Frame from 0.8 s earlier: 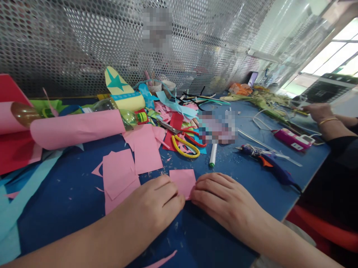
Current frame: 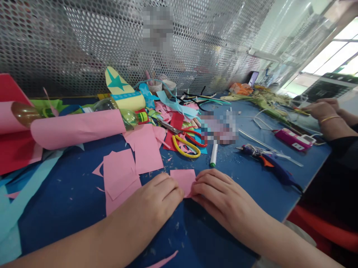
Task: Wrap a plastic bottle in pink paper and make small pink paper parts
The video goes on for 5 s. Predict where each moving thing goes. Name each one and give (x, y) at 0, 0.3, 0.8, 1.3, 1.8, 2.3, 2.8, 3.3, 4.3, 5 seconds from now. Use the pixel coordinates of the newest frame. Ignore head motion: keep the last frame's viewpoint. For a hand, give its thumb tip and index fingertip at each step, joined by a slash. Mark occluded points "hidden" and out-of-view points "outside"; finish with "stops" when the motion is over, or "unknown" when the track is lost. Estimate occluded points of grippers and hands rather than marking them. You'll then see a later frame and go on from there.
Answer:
small pink paper piece: (183, 182) (184, 185) (184, 185) (183, 183) (184, 184) (184, 183) (183, 182) (183, 182) (167, 188) (149, 202)
left hand: (172, 195)/(180, 206) (179, 192)/(182, 207) (182, 200)/(183, 210) (177, 197)/(183, 207) (177, 196)/(180, 208) (171, 194)/(179, 203) (172, 193)/(180, 203) (175, 195)/(181, 205) (161, 199)/(169, 207) (133, 223)/(150, 231)
right hand: (195, 196)/(190, 197) (194, 194)/(191, 198) (194, 194)/(191, 201) (193, 198)/(189, 203) (195, 196)/(189, 197) (195, 197)/(190, 199) (191, 195)/(192, 196) (194, 195)/(190, 197) (177, 199)/(174, 201) (161, 213)/(158, 214)

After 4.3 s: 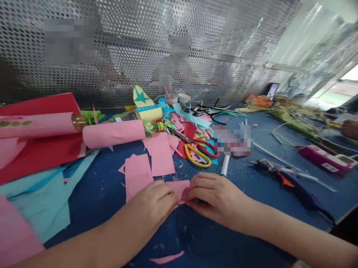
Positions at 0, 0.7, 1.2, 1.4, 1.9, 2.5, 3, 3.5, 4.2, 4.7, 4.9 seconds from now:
small pink paper piece: (178, 191) (162, 201) (163, 199) (162, 199) (162, 198) (162, 203) (161, 202) (162, 201) (163, 202) stops
left hand: (172, 199)/(179, 209) (148, 215)/(161, 227) (149, 212)/(157, 220) (147, 212)/(159, 218) (151, 211)/(163, 216) (152, 215)/(158, 220) (144, 224)/(162, 217) (151, 222)/(168, 216) (145, 219)/(163, 215) (146, 217)/(158, 219) (147, 219)/(162, 214)
right hand: (187, 202)/(184, 203) (172, 210)/(169, 212) (173, 211)/(168, 211) (173, 205)/(171, 212) (172, 209)/(167, 210) (171, 210)/(169, 213) (171, 211)/(167, 213) (174, 210)/(165, 213) (172, 208)/(168, 211) (172, 209)/(168, 212) (172, 211)/(169, 213)

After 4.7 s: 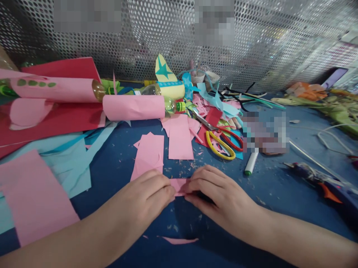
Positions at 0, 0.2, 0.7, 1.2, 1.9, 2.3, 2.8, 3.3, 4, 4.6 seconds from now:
small pink paper piece: (178, 186) (178, 186) (179, 186) (178, 185) (179, 184) (179, 184) (179, 183) (179, 182) (180, 182) (218, 161)
left hand: (162, 197)/(171, 199) (164, 199)/(176, 196) (172, 195)/(179, 193) (170, 197)/(175, 197) (164, 189)/(177, 190) (165, 194)/(177, 191) (164, 190)/(175, 191) (165, 191)/(176, 191) (162, 186)/(176, 187) (198, 175)/(206, 166)
right hand: (188, 194)/(182, 195) (187, 196)/(183, 196) (189, 195)/(183, 196) (188, 192)/(182, 192) (187, 186)/(185, 189) (190, 190)/(183, 190) (190, 188)/(184, 189) (190, 184)/(183, 186) (190, 183)/(185, 185) (225, 148)/(210, 174)

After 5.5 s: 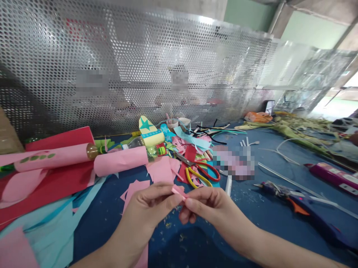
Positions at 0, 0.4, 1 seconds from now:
small pink paper piece: (179, 194) (178, 197) (191, 226)
left hand: (182, 196)/(186, 199) (181, 199)/(185, 200) (195, 222)/(202, 240)
right hand: (183, 201)/(176, 209) (180, 206)/(177, 208) (187, 218)/(192, 221)

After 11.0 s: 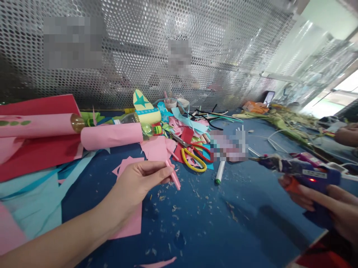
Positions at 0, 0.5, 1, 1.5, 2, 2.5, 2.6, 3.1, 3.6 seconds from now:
small pink paper piece: (173, 175) (178, 181) (175, 177) (172, 175) (171, 176) (170, 182) (168, 183) (163, 187) (181, 165)
blue hot glue gun: hidden (307, 182) (271, 177) stops
left hand: (176, 169)/(179, 179) (180, 174)/(180, 187) (178, 170)/(178, 176) (176, 173)/(176, 175) (173, 171)/(173, 177) (168, 174)/(170, 177) (164, 180)/(167, 181) (155, 181)/(158, 186) (134, 177)/(138, 160)

